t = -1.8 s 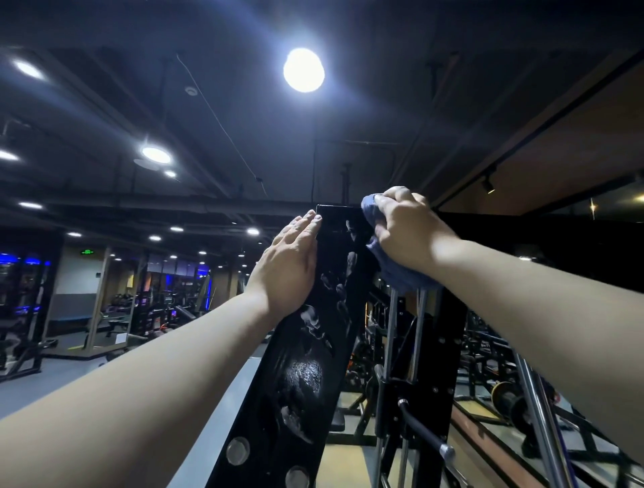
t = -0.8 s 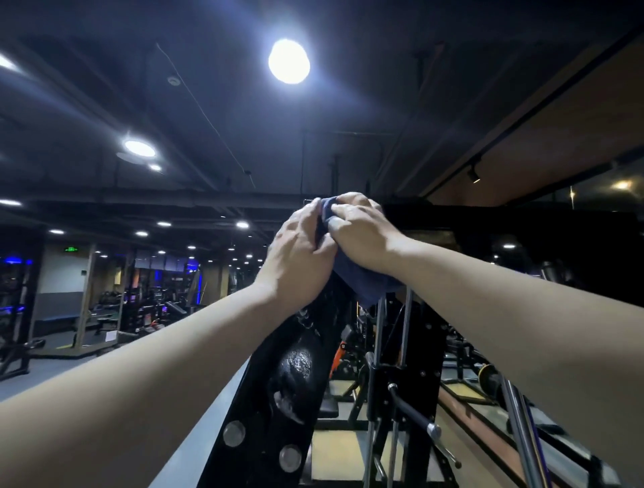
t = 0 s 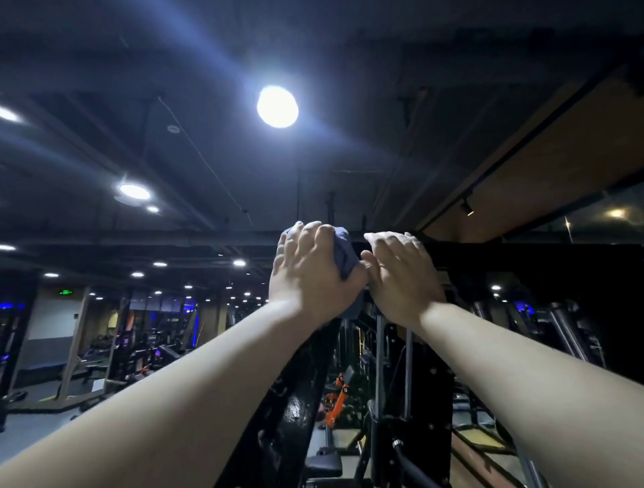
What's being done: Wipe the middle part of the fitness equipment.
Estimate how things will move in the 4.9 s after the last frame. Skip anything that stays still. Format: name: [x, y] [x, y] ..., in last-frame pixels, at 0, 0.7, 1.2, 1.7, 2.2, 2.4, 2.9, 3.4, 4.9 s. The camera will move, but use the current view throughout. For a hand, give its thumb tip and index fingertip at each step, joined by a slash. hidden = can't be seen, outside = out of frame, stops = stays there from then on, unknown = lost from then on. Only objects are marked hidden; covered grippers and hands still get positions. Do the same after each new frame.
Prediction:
blue cleaning cloth: [334, 260] [324, 308] [320, 310] [318, 308] [306, 331] [290, 380] [301, 366] [303, 335] [258, 450]
left hand: [361, 264]/[334, 239] [340, 344]/[335, 300] [342, 315]/[322, 288] [338, 304]/[311, 281] [314, 323]/[290, 288] [310, 410]/[300, 370] [321, 375]/[309, 347] [326, 354]/[311, 322] [278, 472]/[269, 416]
right hand: [367, 255]/[372, 244] [365, 259]/[369, 233] [343, 265]/[349, 231] [336, 273]/[343, 235] [321, 287]/[335, 241] [319, 287]/[336, 241] [318, 287]/[333, 243] [320, 288]/[330, 244] [298, 326]/[308, 273]

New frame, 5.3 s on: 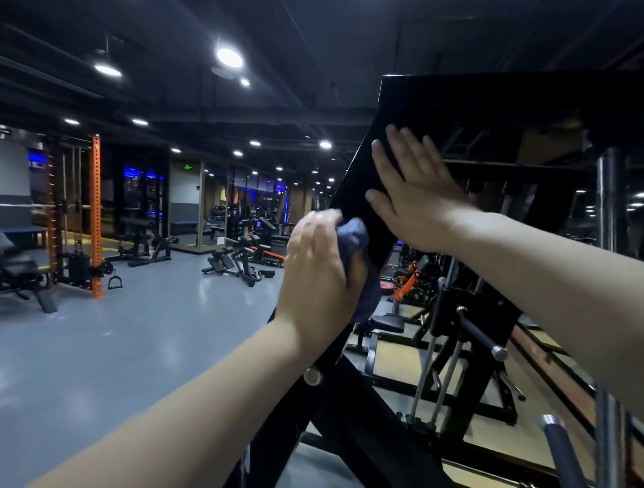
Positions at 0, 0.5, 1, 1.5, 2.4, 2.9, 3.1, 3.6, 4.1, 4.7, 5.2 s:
blue cleaning cloth: [350, 257] [305, 328] [310, 338] [297, 372] [285, 352] outside [266, 433] [222, 484] outside outside outside
left hand: [354, 252]/[336, 222] [306, 338]/[301, 310] [316, 363]/[317, 326] [305, 388]/[302, 351] [295, 343]/[286, 325] outside/[229, 483] [285, 436]/[271, 396] outside/[239, 455] outside outside outside
right hand: [372, 185]/[380, 135] [372, 187]/[381, 139] [353, 214]/[361, 163] [353, 216]/[361, 167] [321, 275]/[336, 218] [302, 308]/[313, 254] [298, 322]/[316, 261] [280, 356]/[289, 292] [275, 371]/[277, 311] [270, 378]/[265, 320] [266, 388]/[262, 326]

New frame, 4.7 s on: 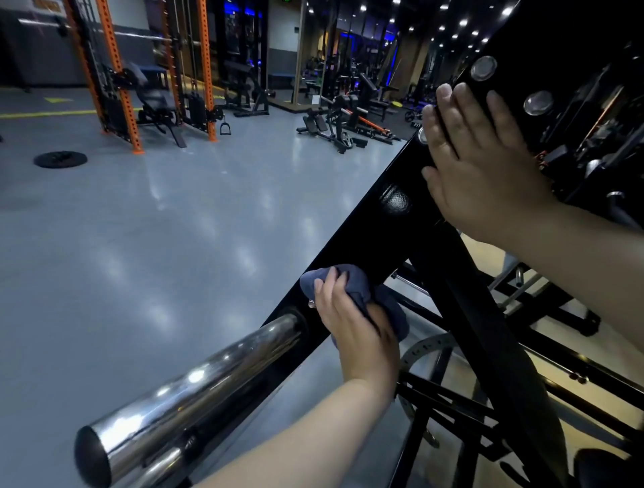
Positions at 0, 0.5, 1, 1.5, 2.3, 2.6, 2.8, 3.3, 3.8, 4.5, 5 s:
blue cleaning cloth: [354, 295] [345, 296] [338, 243] [370, 192] [446, 184] [427, 117] [471, 55] outside outside outside [494, 46]
left hand: [362, 307]/[345, 274] [359, 307]/[337, 274] [347, 249]/[330, 230] [401, 205]/[376, 173] [461, 229]/[454, 177] [455, 119]/[445, 105] [474, 57]/[427, 6] [455, 95]/[449, 72] [449, 110]/[452, 77] [453, 100]/[457, 73] [413, 156]/[425, 108]
right hand: [428, 161]/[436, 99] [423, 169]/[432, 105] [421, 172]/[429, 111] [441, 157]/[440, 96] [525, 97]/[551, 10] [544, 51]/outside [454, 104]/[448, 53] outside outside outside [502, 81]/[501, 29]

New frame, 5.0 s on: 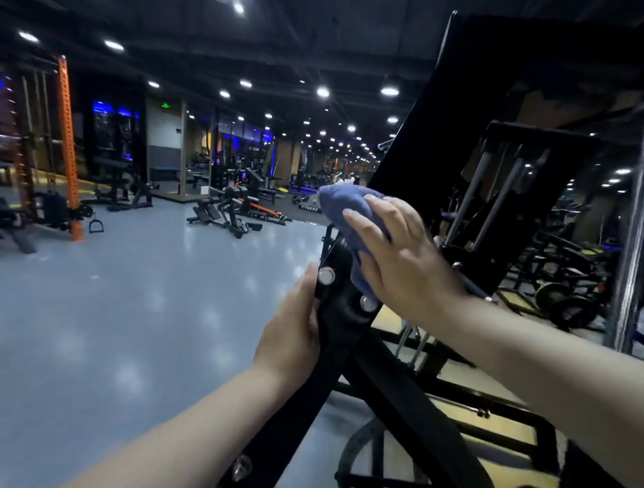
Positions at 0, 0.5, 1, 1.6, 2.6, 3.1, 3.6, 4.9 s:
blue cleaning cloth: [357, 223] [299, 321] [230, 445] [244, 406] [232, 409] [219, 440] [203, 446] [114, 413]
left hand: [313, 303]/[315, 260] [258, 373]/[277, 348] [204, 481]/[204, 475] [200, 472]/[207, 463] [229, 408]/[235, 421] [218, 439]/[221, 420] [187, 430]/[193, 412] [154, 361]/[152, 421]
right hand: [369, 247]/[358, 212] [318, 346]/[301, 315] [249, 481]/[236, 455] [273, 429]/[250, 403] [231, 457]/[241, 395] outside/[220, 428] [198, 472]/[247, 408] [73, 437]/[90, 435]

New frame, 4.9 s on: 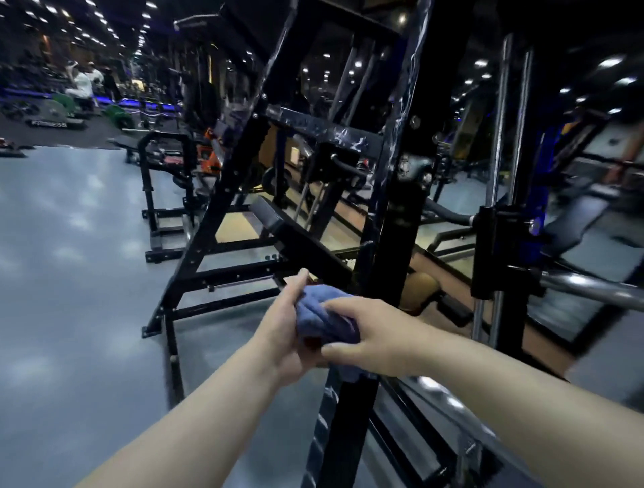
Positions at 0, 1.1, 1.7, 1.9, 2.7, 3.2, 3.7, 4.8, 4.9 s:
blue cleaning cloth: [327, 320] [366, 257] [352, 228] [373, 177] [379, 206] [389, 172] [394, 149] [412, 54] [415, 34]
left hand: [316, 275]/[352, 307] [368, 267]/[370, 241] [348, 224]/[356, 215] [373, 184]/[380, 169] [377, 223]/[376, 193] [379, 187]/[386, 162] [385, 164]/[395, 137] [412, 64]/[410, 46] [416, 45]/[415, 30]
right hand: [325, 347]/[338, 336] [394, 254]/[387, 230] [398, 235]/[403, 218] [395, 214]/[399, 201] [403, 211]/[408, 195] [394, 182]/[405, 168] [401, 162]/[403, 147] [430, 54]/[431, 41] [433, 55]/[438, 35]

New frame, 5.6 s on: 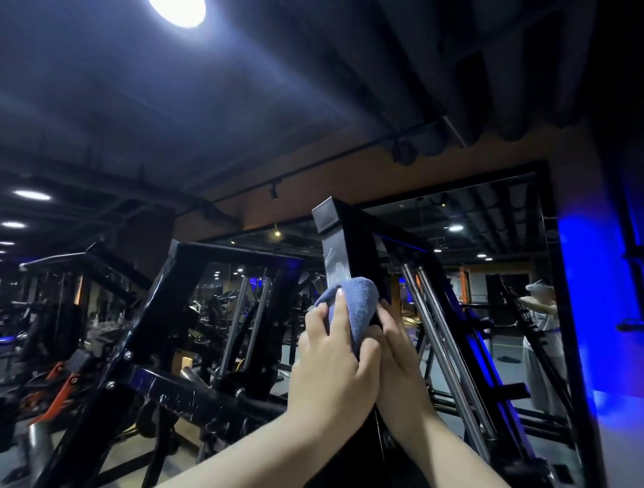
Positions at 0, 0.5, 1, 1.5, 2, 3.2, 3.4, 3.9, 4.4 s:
blue cleaning cloth: [351, 308] [349, 268] [339, 226] [340, 229] [336, 230] [355, 265] [350, 242] [359, 261] [352, 254]
left hand: [366, 330]/[340, 282] [351, 275]/[338, 252] [343, 235]/[332, 216] [341, 238]/[329, 217] [338, 232]/[334, 228] [362, 277]/[351, 249] [360, 249]/[344, 225] [353, 269]/[352, 251] [349, 256]/[348, 247]

